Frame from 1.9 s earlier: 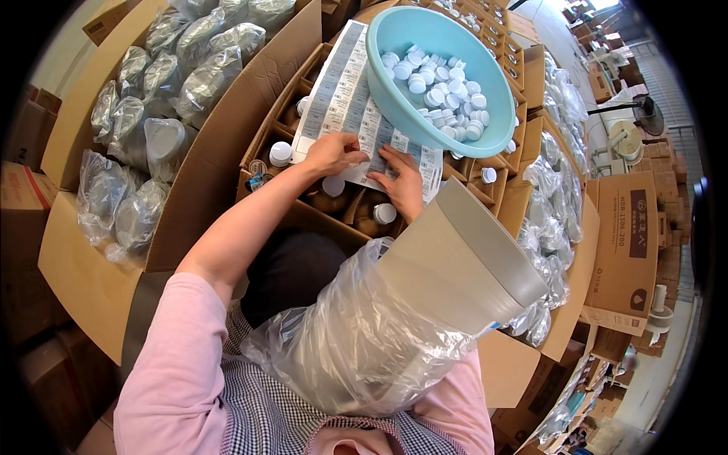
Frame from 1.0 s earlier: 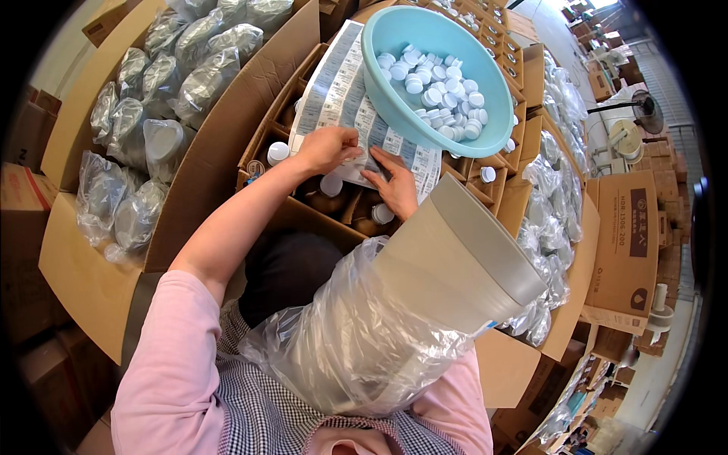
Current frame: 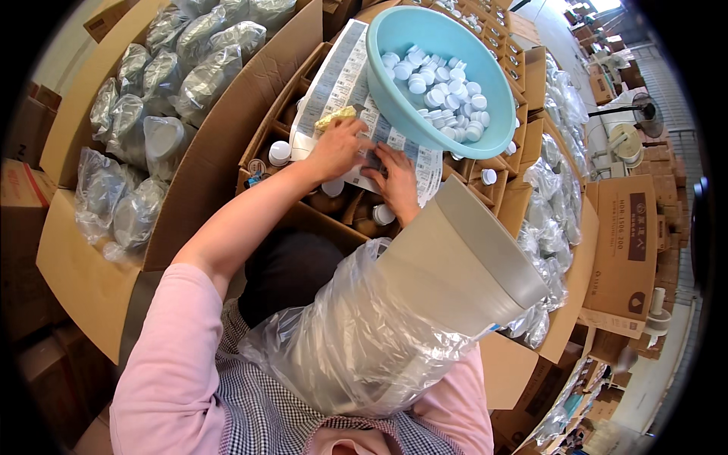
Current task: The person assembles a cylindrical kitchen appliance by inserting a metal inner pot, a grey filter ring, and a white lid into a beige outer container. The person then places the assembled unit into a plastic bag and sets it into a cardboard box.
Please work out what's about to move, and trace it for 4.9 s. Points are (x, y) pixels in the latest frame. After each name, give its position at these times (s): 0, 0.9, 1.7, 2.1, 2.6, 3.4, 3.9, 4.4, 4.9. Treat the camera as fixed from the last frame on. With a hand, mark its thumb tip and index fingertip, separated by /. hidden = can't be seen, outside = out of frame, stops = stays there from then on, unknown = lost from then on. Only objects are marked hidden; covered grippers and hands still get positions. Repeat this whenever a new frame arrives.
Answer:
beige cylindrical container: (421, 289) (421, 289) (421, 289) (421, 289) (421, 289) (398, 277) (367, 283) stops
grey threaded ring lid: (496, 239) (496, 239) (496, 239) (496, 239) (496, 239) (474, 223) (455, 227) (454, 237) (453, 233)
clear plastic bag: (353, 340) (353, 340) (353, 340) (353, 340) (353, 340) (355, 328) (327, 331) (327, 331) (337, 325)
sheet of labels: (350, 106) (350, 106) (349, 109) (349, 109) (344, 111) (353, 141) stops
white barcode label: hidden hidden hidden (369, 153) (366, 154) (339, 103) (409, 243) (426, 286) (431, 290)
left hand: (361, 162)/(376, 144) (347, 150)/(341, 137) (357, 141)/(361, 136) (355, 136)/(360, 132) (348, 147)/(353, 152) (321, 117)/(319, 120) (364, 244)/(368, 240) (410, 282)/(395, 279) (408, 276)/(389, 274)
right hand: (364, 171)/(376, 149) (368, 189)/(378, 156) (377, 155)/(384, 144) (372, 149)/(377, 142) (372, 156)/(374, 151) (557, 247)/(510, 203) (387, 339)/(510, 239) (382, 350)/(531, 263) (424, 316)/(514, 251)

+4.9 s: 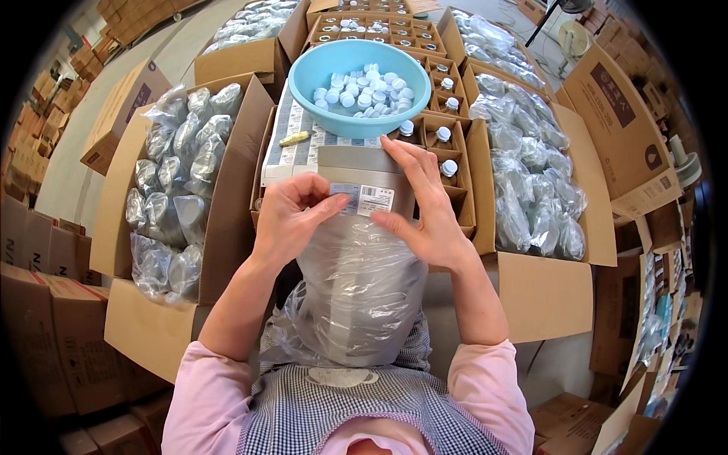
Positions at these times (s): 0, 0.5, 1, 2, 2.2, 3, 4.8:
beige cylindrical container: (364, 250) (365, 248) (364, 248) (392, 248) (384, 248) (368, 251) (356, 249)
grey threaded ring lid: (359, 159) (358, 159) (357, 161) (432, 177) (427, 179) (369, 162) (365, 164)
clear plastic bag: (355, 292) (358, 291) (358, 290) (363, 297) (355, 296) (356, 313) (343, 299)
white barcode label: (362, 199) (361, 200) (359, 198) (380, 194) hidden hidden hidden
dark oval sticker: hidden hidden hidden hidden hidden (382, 230) (260, 215)
left hand: (345, 199)/(335, 205) (345, 199)/(333, 206) (349, 207)/(320, 210) (345, 250)/(356, 210) (342, 236)/(357, 213) (340, 261)/(330, 248) (261, 205)/(255, 216)
right hand: (370, 220)/(390, 140) (377, 202)/(383, 141) (378, 212)/(378, 144) (457, 160)/(436, 129) (469, 193)/(432, 181) (378, 146)/(386, 151) (376, 143)/(392, 164)

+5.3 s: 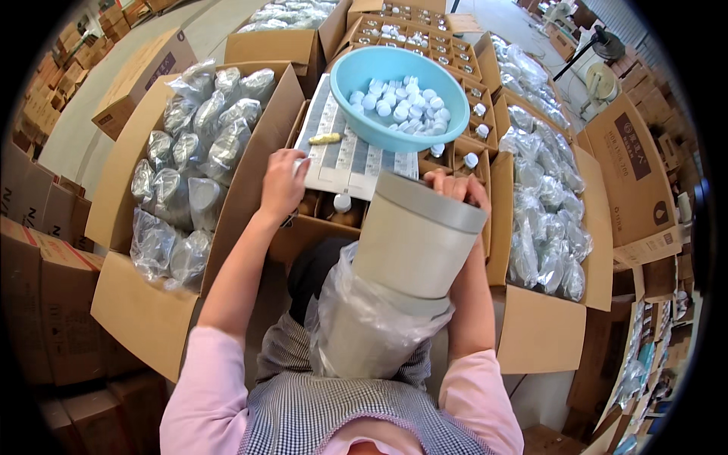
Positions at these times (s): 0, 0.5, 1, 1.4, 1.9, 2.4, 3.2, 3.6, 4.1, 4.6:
beige cylindrical container: (398, 279) (406, 265) (383, 268) (391, 263) stops
grey threaded ring lid: (430, 201) (428, 205) (403, 189) (418, 186) (421, 173) (396, 133) (398, 161) (395, 183) (395, 183) hidden
yellow utility knife: (325, 139) (309, 138) (369, 114) stops
dark oval sticker: (286, 214) (301, 210) stops
shiny silver inner flask: hidden (476, 195) (476, 195) (476, 195) (476, 195) (476, 195) (476, 195) (459, 196) (529, 130) (425, 94)
left hand: (306, 162)/(299, 151) (300, 144)/(300, 145) (341, 114)/(400, 139) (399, 230)/(408, 139) (381, 177)/(395, 145) (376, 145)/(382, 142) (378, 196)/(384, 169) (376, 179)/(383, 155) (425, 110)/(449, 163) (368, 78)/(416, 89)
right hand: (476, 174)/(459, 208) (480, 174)/(458, 207) (498, 181)/(456, 139) (475, 165)/(459, 123) (491, 113)/(440, 99) (399, 155)/(420, 114) (428, 173)/(412, 184) (449, 201)/(458, 183) (513, 142)/(525, 98) (461, 131)/(459, 82)

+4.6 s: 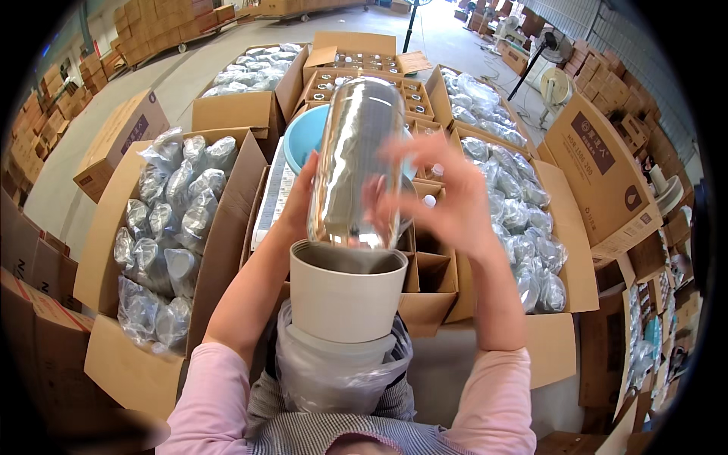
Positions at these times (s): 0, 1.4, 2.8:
shiny silver inner flask: (357, 165) (353, 267) (353, 267)
left hand: (317, 148)/(363, 151) (291, 226)/(311, 193) (296, 207)/(301, 197)
right hand: (393, 194)/(386, 148) (396, 252)/(387, 254) (407, 186)/(366, 187)

